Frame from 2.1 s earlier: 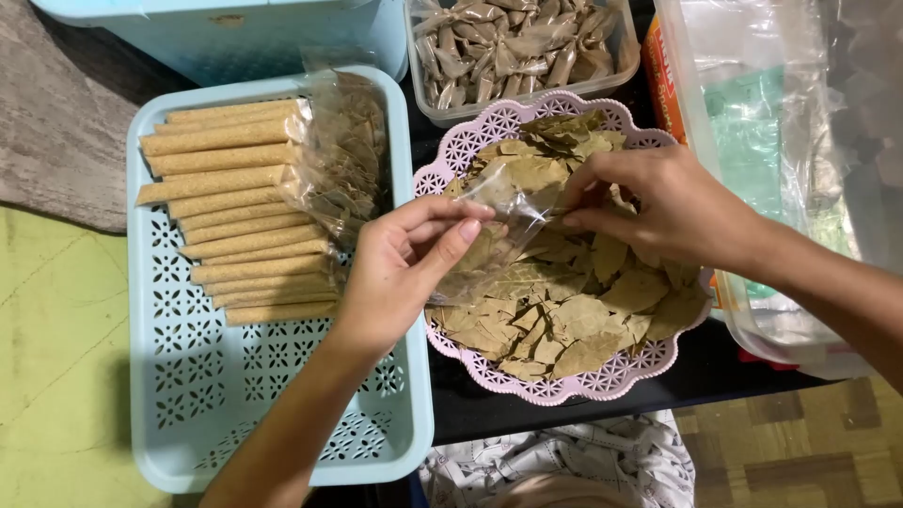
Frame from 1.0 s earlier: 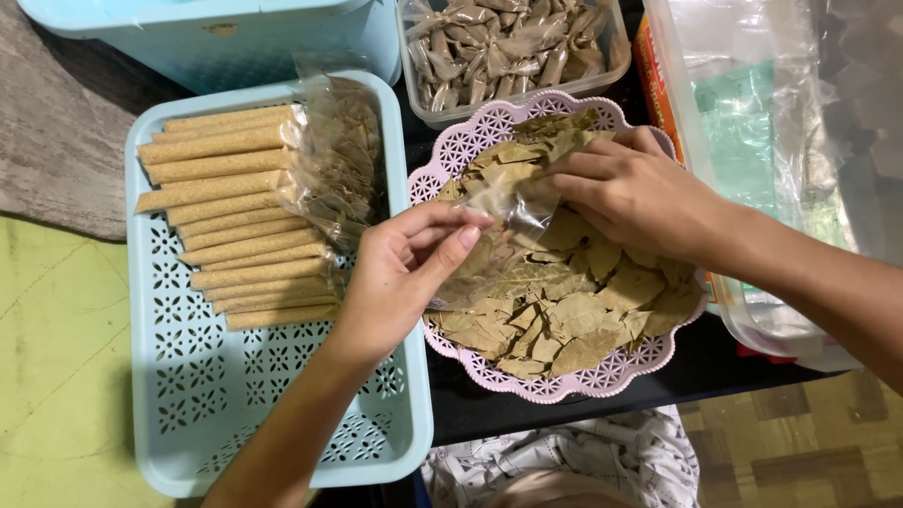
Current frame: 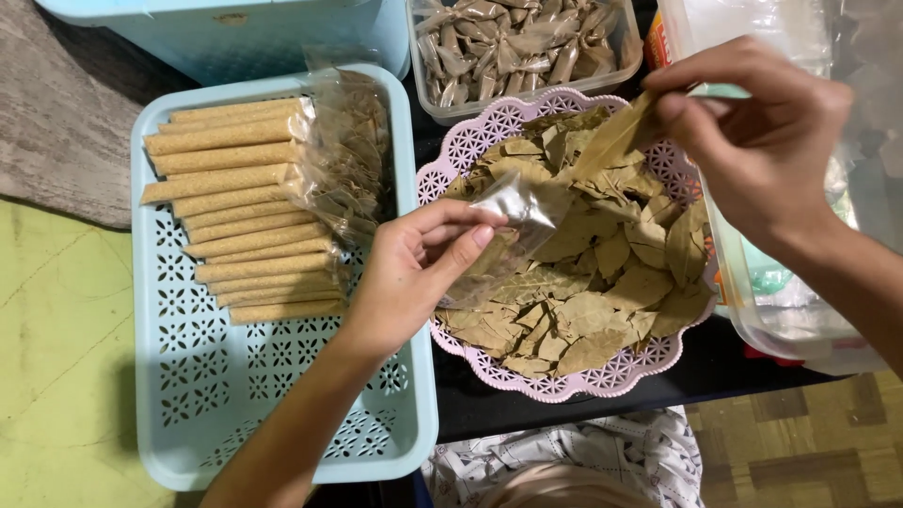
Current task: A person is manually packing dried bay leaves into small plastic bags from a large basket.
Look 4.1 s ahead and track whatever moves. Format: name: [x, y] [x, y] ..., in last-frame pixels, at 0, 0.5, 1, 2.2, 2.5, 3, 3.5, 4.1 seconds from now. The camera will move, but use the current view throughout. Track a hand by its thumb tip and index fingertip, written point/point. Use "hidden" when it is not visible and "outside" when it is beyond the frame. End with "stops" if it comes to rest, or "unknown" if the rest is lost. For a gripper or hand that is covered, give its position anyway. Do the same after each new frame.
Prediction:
small clear plastic bag of bay leaves: [505, 237] [518, 264] [518, 263] [516, 250] [518, 251] [513, 268] [511, 270] [510, 255]
dried bay leaf: [612, 138] [542, 225] [524, 232] hidden hidden hidden hidden hidden
dried bay leaf: hidden hidden hidden [567, 145] [588, 165] [552, 212] [523, 242] hidden
left hand: [487, 245]/[499, 223] [507, 260]/[520, 228] [509, 257]/[522, 244] [503, 262]/[512, 236] [503, 258]/[514, 232] [509, 261]/[517, 237] [505, 260]/[519, 242] [499, 249]/[510, 228]
right hand: [661, 96]/[656, 81] [583, 219]/[590, 202] [588, 203]/[587, 192] [620, 146]/[610, 110] [636, 136]/[629, 122] [592, 205]/[571, 174] [570, 231]/[548, 221] [568, 230]/[536, 195]

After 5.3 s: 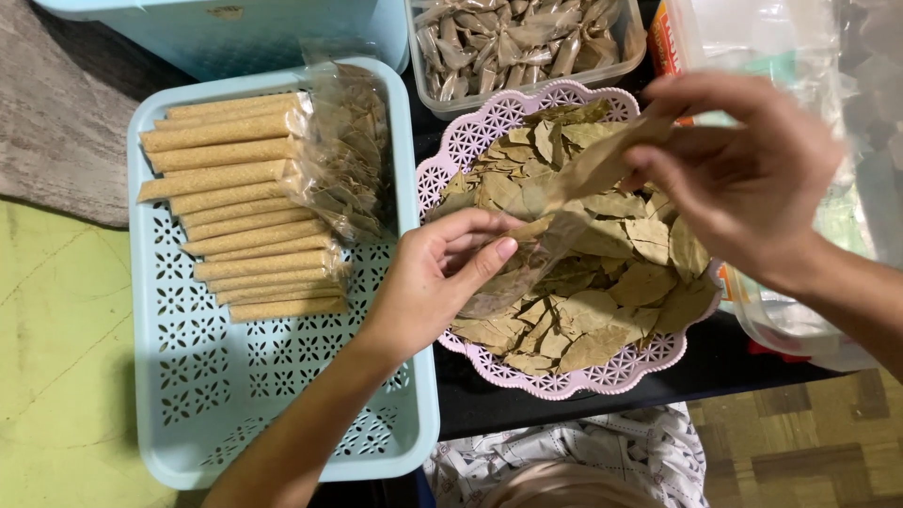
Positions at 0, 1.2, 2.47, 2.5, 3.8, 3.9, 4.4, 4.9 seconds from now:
small clear plastic bag of bay leaves: [522, 261] [521, 268] [488, 228] [489, 228] [488, 221] [487, 221] [488, 228] [489, 230]
dried bay leaf: [600, 164] [538, 246] hidden hidden hidden hidden hidden hidden
small greenish bay leaf: hidden hidden hidden hidden [547, 206] [549, 206] [555, 174] [554, 212]
left hand: [510, 256]/[522, 233] [515, 263]/[527, 238] [488, 230]/[484, 201] [487, 230]/[483, 199] [486, 229]/[484, 195] [489, 228]/[484, 197] [492, 232]/[474, 189] [489, 233]/[484, 196]
right hand: [634, 143]/[666, 87] [569, 242]/[564, 229] [559, 241]/[532, 197] [559, 248]/[529, 199] [573, 212]/[558, 193] [574, 218]/[562, 197] [578, 205]/[575, 213] [587, 226]/[558, 188]

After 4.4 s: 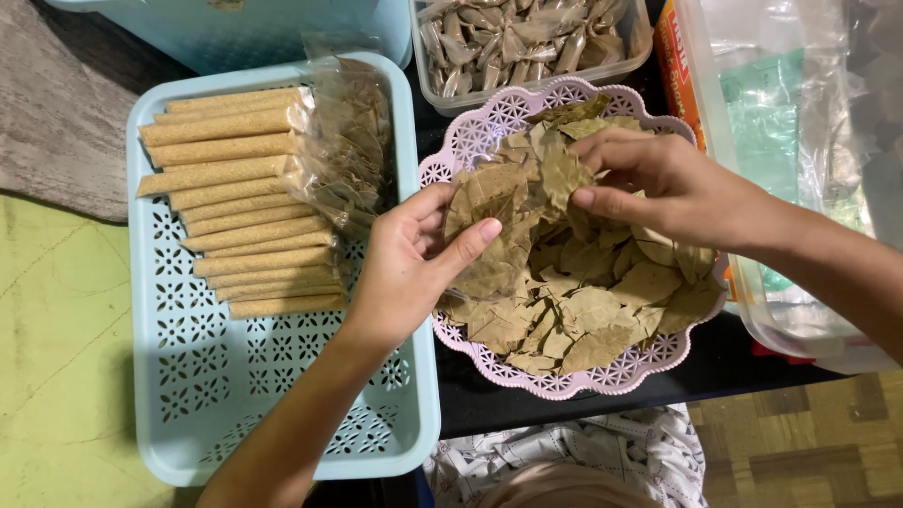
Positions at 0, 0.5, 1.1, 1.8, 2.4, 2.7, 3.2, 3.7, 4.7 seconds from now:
small clear plastic bag of bay leaves: [492, 226] [493, 228] [497, 228] [520, 257] [528, 256] [523, 258] [511, 236] [508, 233] [524, 249]
small greenish bay leaf: [560, 172] [558, 210] hidden hidden hidden hidden hidden hidden hidden
dried bay leaf: hidden hidden hidden [617, 132] [562, 192] [538, 228] hidden hidden hidden
left hand: [496, 230]/[478, 187] [493, 231]/[488, 193] [495, 231]/[490, 197] [516, 266]/[515, 230] [522, 272]/[520, 229] [517, 269]/[522, 247] [506, 256]/[500, 214] [505, 254]/[499, 214] [519, 267]/[521, 238]
right hand: [584, 204]/[580, 211] [592, 224]/[563, 186] [600, 219]/[558, 188] [674, 90]/[695, 53] [615, 168]/[623, 148] [573, 226]/[569, 206] [634, 161]/[593, 124] [617, 160]/[598, 153] [618, 169]/[625, 162]

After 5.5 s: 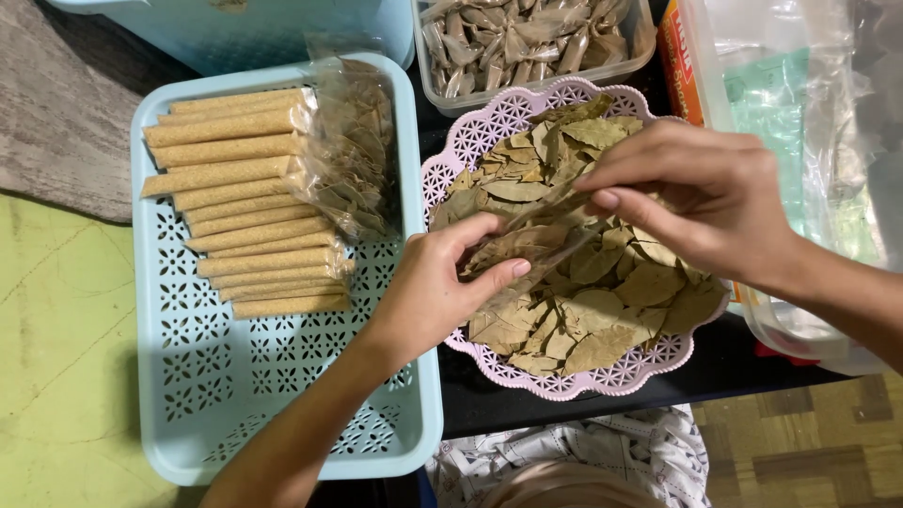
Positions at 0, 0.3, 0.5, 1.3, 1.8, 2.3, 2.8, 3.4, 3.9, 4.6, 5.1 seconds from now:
small clear plastic bag of bay leaves: [528, 251] [528, 252] [531, 253] [533, 248] [530, 260] [532, 259] [527, 242] [517, 229] [523, 242] [540, 256] [547, 261]
dried bay leaf: [550, 209] [557, 204] [553, 206] [548, 207] [539, 224] hidden hidden hidden hidden hidden hidden
dried bay leaf: hidden hidden hidden hidden hidden hidden hidden hidden [643, 100] [589, 180] [563, 217]
left hand: [524, 271]/[523, 246] [524, 272]/[525, 248] [525, 271]/[527, 242] [525, 268]/[529, 238] [533, 273]/[532, 239] [534, 271]/[539, 234] [523, 260]/[521, 230] [508, 242]/[476, 198] [514, 254]/[511, 232] [529, 273]/[514, 221] [534, 290]/[542, 260]
right hand: [596, 198]/[586, 187] [602, 189]/[600, 152] [602, 190]/[607, 175] [599, 193]/[592, 176] [582, 217]/[578, 201] [603, 189]/[576, 191] [596, 173]/[578, 172] [601, 283]/[583, 260] [662, 100]/[692, 37] [622, 182]/[630, 128] [583, 212]/[587, 197]

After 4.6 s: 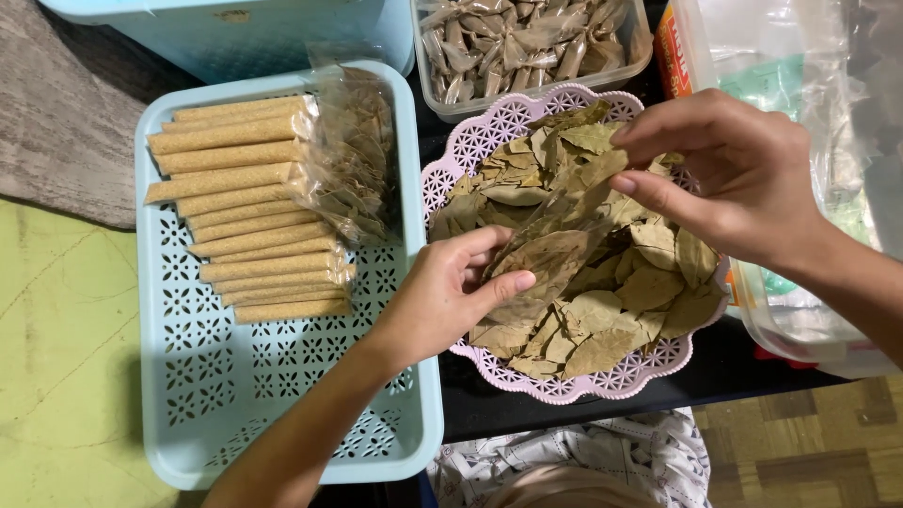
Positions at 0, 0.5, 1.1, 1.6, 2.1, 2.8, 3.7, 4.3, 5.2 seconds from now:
small clear plastic bag of bay leaves: [539, 261] [546, 266] [536, 248] [532, 259] [384, 211] [357, 225] [360, 224] [358, 219] [360, 211]
dried bay leaf: [587, 186] [561, 222] [547, 207] hidden hidden hidden hidden hidden hidden
left hand: [529, 278]/[513, 226] [533, 295]/[541, 265] [530, 267]/[531, 220] [500, 245]/[509, 228] [339, 212]/[349, 194] [331, 246]/[341, 231] [353, 243]/[340, 224] [361, 254]/[345, 234] [363, 238]/[332, 192]
right hand: [620, 188]/[627, 135] [581, 217]/[584, 202] [589, 212]/[584, 189] [604, 190]/[608, 162] [601, 188]/[586, 175] [592, 201]/[573, 196] [592, 207]/[568, 205] [586, 213]/[564, 208] [584, 216]/[562, 210]

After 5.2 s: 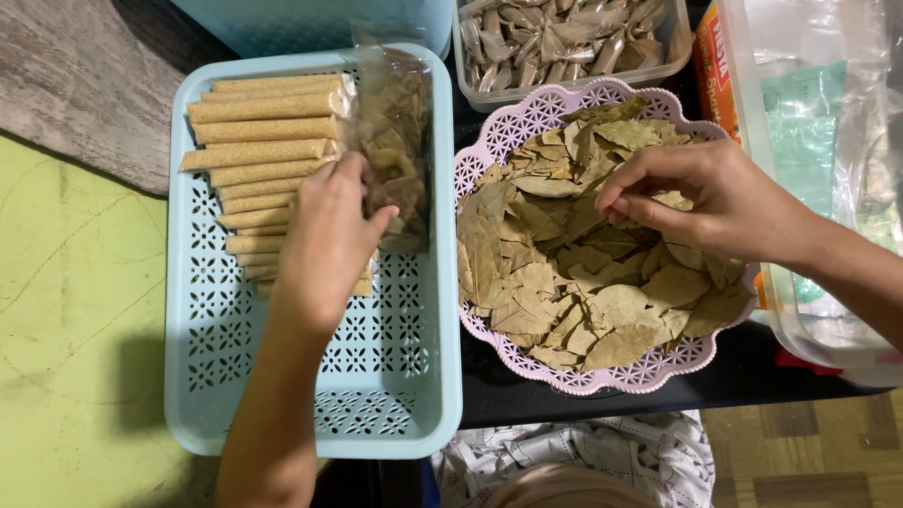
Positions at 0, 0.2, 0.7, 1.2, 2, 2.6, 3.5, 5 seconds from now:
small clear plastic bag of bay leaves: [395, 189] [394, 186] [388, 175] [388, 169] [403, 174] stops
left hand: [394, 217]/[366, 170] [396, 220]/[363, 163] [405, 263]/[421, 225] [413, 259]/[415, 222] [502, 239]/[504, 233] [512, 269]/[524, 252] [515, 272]/[528, 257] [540, 271]/[547, 269]
right hand: [619, 208]/[597, 200] [621, 207]/[599, 199] [619, 208]/[598, 202] [619, 209]/[597, 204] [640, 172]/[626, 168] [784, 54]/[772, 27] [781, 39]/[786, 32] [626, 208]/[607, 160]

